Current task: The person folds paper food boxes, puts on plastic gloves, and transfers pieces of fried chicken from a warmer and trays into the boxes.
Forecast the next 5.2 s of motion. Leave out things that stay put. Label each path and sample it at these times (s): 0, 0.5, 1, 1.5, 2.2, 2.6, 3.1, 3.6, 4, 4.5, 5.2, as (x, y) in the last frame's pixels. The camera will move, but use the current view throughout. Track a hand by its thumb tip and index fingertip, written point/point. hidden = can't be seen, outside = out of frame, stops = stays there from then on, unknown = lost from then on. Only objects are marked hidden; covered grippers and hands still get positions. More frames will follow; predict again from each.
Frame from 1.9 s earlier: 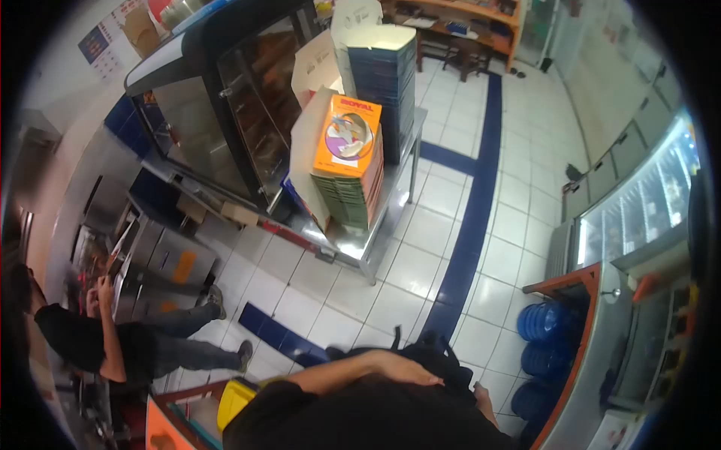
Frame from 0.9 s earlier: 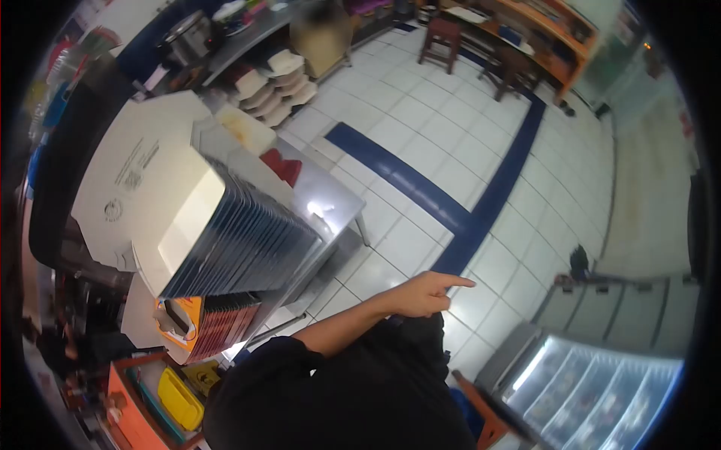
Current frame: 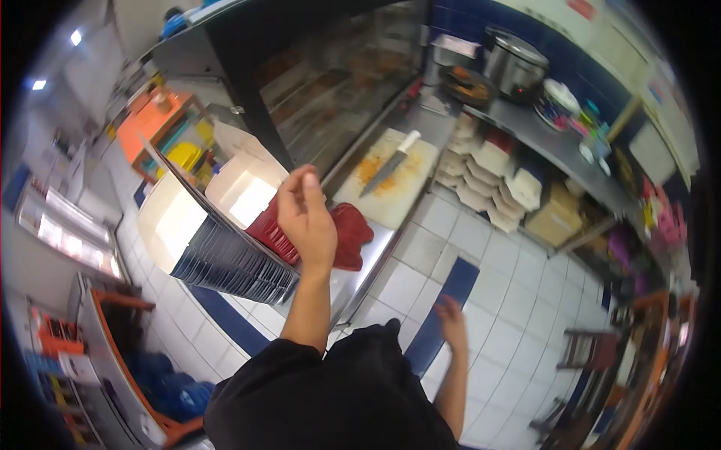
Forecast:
red and white paper food box: hidden hidden hidden hidden (399, 118) (532, 163) (558, 149) (530, 110) (515, 111) stops
red and white paper food box: hidden hidden hidden hidden hidden hidden hidden (552, 148) (539, 137) (537, 129) (536, 128)
left hand: (309, 177)/(307, 167) (244, 150)/(226, 143) (249, 161)/(238, 164) (249, 149)/(250, 161) (481, 147)/(460, 151) (547, 135)/(545, 145) (558, 108)/(563, 115) (548, 91)/(545, 97) (539, 103)/(533, 104) (499, 105)/(487, 102) (258, 148)/(247, 158)
right hand: (442, 310)/(443, 297) (395, 202)/(384, 200) (283, 164)/(273, 142) (273, 179)/(261, 145) (496, 100)/(451, 94) (573, 169)/(559, 163) (580, 151)/(570, 151) (569, 147)/(559, 145) (559, 132)/(552, 135) (557, 133)/(546, 135) (510, 151)/(505, 161)

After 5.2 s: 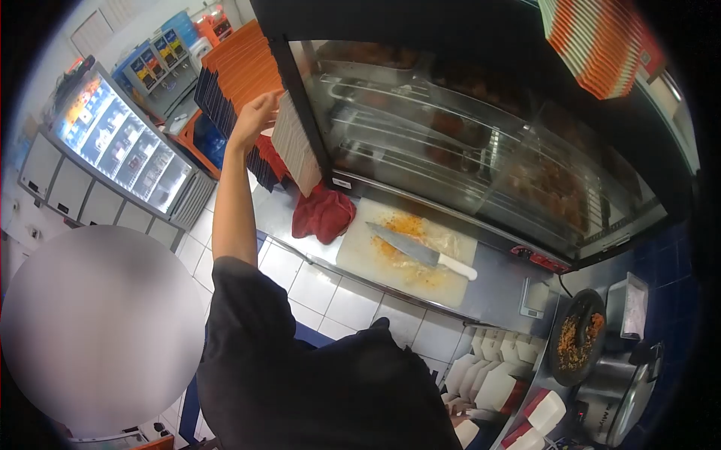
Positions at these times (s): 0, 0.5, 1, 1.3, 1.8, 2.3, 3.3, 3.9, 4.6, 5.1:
red and white paper food box: (524, 440) (524, 440) (524, 440) (524, 440) (524, 440) (524, 440) (524, 449) outside stops
red and white paper food box: hidden hidden hidden hidden (254, 67) (477, 270) outside outside outside outside
left hand: (274, 96)/(283, 94) (282, 100)/(286, 107) (283, 99)/(287, 104) (271, 82)/(276, 88) (241, 82)/(241, 74) (440, 365)/(455, 321) (514, 446)/(517, 448) (554, 443)/(572, 434) outside outside
right hand: (479, 410)/(470, 405) (463, 397)/(450, 396) (452, 401)/(439, 401) (453, 401)/(440, 403) (440, 393)/(435, 398) (470, 385)/(507, 373) outside outside outside outside

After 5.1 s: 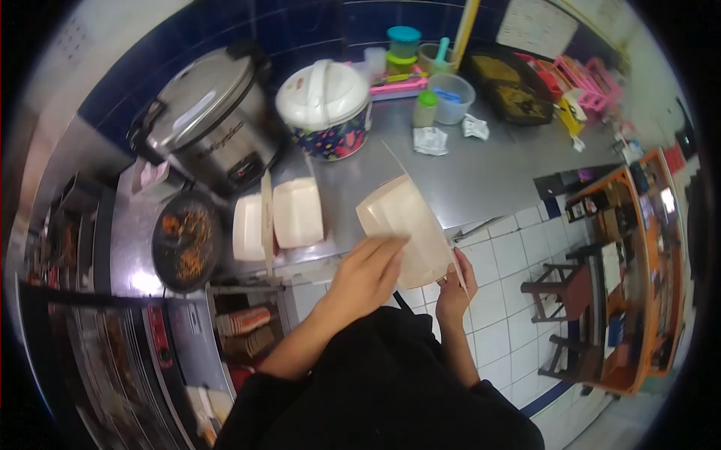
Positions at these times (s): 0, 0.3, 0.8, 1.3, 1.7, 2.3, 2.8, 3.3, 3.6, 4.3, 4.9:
red and white paper food box: (252, 227) (252, 227) (252, 227) (252, 227) (252, 227) (252, 227) (252, 227) (252, 227) (259, 222) (267, 214) (267, 214)
red and white paper food box: (297, 213) (297, 213) (297, 213) (303, 211) (438, 221) (336, 231) (367, 201) (311, 202) stops
red and white paper food box: (408, 228) (406, 221) (390, 226) (403, 207) (410, 210) (421, 213) (394, 201) (369, 190) (348, 187) (321, 210) (321, 210)
left hand: (391, 250)/(392, 233) (423, 262)/(423, 253) (426, 276)/(423, 272) (319, 248)/(319, 241) (438, 298)/(418, 279) (348, 260)/(348, 258) (370, 274)/(366, 266) (278, 235)/(259, 221) (262, 229)/(259, 225) (187, 312)/(204, 293) (218, 434)/(217, 434)
right hand: (448, 264)/(453, 249) (443, 258)/(443, 251) (438, 251)/(439, 242) (445, 226)/(440, 223) (448, 240)/(456, 229) (453, 239)/(446, 237) (444, 232)/(439, 228) (395, 222)/(397, 220) (378, 219)/(380, 218) (225, 336)/(217, 316) (183, 404)/(191, 401)

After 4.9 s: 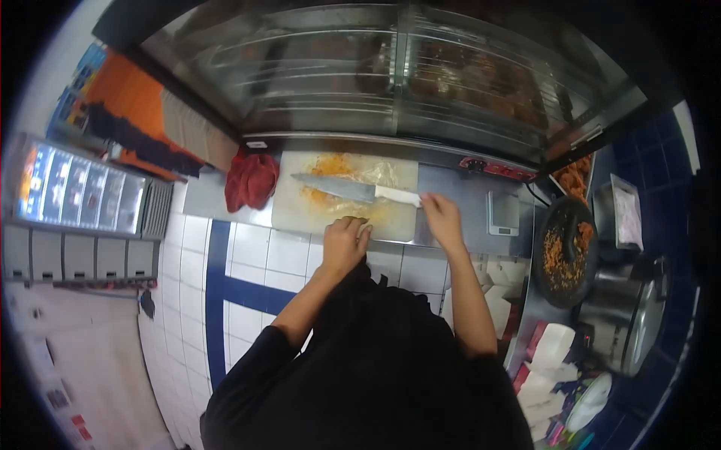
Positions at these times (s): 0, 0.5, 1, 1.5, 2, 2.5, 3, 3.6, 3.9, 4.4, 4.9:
sliding glass warmer door: (304, 73) (304, 73) (304, 73) (304, 73) (304, 73) (304, 73) (406, 79) (488, 77) stops
fried chicken drumstick: hidden hidden hidden hidden hidden hidden hidden (330, 44) (288, 58) (424, 175) (525, 292)
left hand: (368, 230)/(365, 224) (385, 241)/(387, 232) (346, 202)/(343, 192) (322, 192)/(319, 185) (343, 205)/(343, 201) (276, 114)/(264, 97) (389, 96)/(346, 59) (253, 105)/(263, 104) (271, 111)/(279, 109) (256, 80)/(269, 81) (259, 97)/(263, 94)
right hand: (426, 195)/(421, 199) (378, 174)/(385, 177) (363, 134)/(370, 136) (355, 173)/(350, 156) (366, 165)/(340, 157) (489, 179)/(462, 149) (380, 135)/(367, 90) (319, 48)/(344, 42) (293, 71)/(292, 42) (417, 195)/(439, 177) (555, 335)/(551, 338)

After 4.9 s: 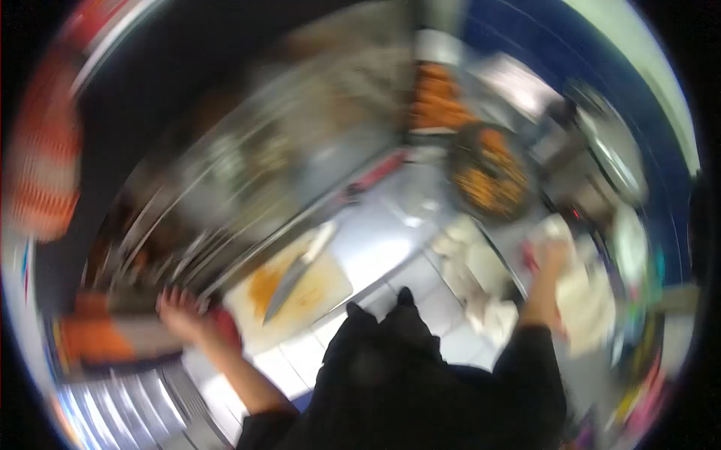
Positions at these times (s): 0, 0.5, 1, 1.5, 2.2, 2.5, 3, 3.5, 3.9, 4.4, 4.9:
shallow metal tray: (172, 234) (179, 234) (189, 256) (180, 263) (171, 252) (163, 257) (161, 262) (173, 252) (172, 266) (167, 261) (171, 248)
fried chicken drumstick: (474, 247) (552, 238) stops
fried chicken piece: (134, 262) (134, 262) (134, 262) (154, 276) (212, 309) (544, 225) (547, 263) stops
fried chicken piece: hidden hidden (165, 230) (177, 244) (210, 278) (410, 267) (537, 248) stops
fried chicken piece: hidden hidden hidden hidden hidden hidden hidden hidden hidden (151, 292) (456, 252)
left hand: (162, 298)/(165, 288) (156, 262)/(158, 264) (142, 283)/(146, 282) (144, 291)/(139, 280) (142, 290)/(142, 281) (140, 282)/(141, 276) (143, 281)/(147, 273) (139, 287)/(139, 277) (136, 287)/(137, 279) (139, 299)/(140, 291) (144, 284)/(146, 273)
right hand: (543, 238)/(543, 243) (300, 241)/(302, 212) (156, 253)/(156, 227) (154, 265)/(150, 247) (231, 345)/(206, 299) (546, 235)/(551, 215) (571, 225)/(578, 209) (174, 328)/(162, 311) (127, 260)/(124, 247) (151, 299)/(146, 288) (452, 254)/(457, 234)

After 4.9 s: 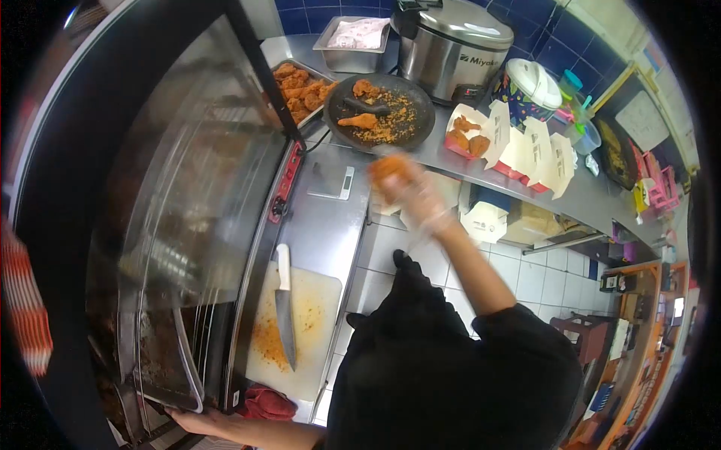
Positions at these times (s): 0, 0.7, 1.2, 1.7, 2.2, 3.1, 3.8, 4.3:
shallow metal tray: (169, 358) (179, 339) stops
fried chicken drumstick: (465, 124) (469, 138) (486, 94) (511, 135) stops
fried chicken piece: (479, 145) (479, 145) (479, 145) (479, 145) (469, 144) (471, 134) (471, 122) (471, 122)
fried chicken piece: (389, 174) (466, 116) stops
left hand: (171, 406)/(166, 396) (257, 318)/(247, 318) (333, 207)/(323, 205) (388, 159)/(378, 154) (436, 164)/(433, 163) (416, 185)/(413, 183) (446, 147)/(437, 146) (460, 151)/(455, 157)
right hand: (386, 178)/(379, 162) (471, 125)/(469, 123) (489, 92)/(493, 94) (512, 130)/(510, 138) (475, 140)/(472, 135) (488, 155)/(486, 150) (474, 159)/(462, 173) (494, 159)/(488, 161)

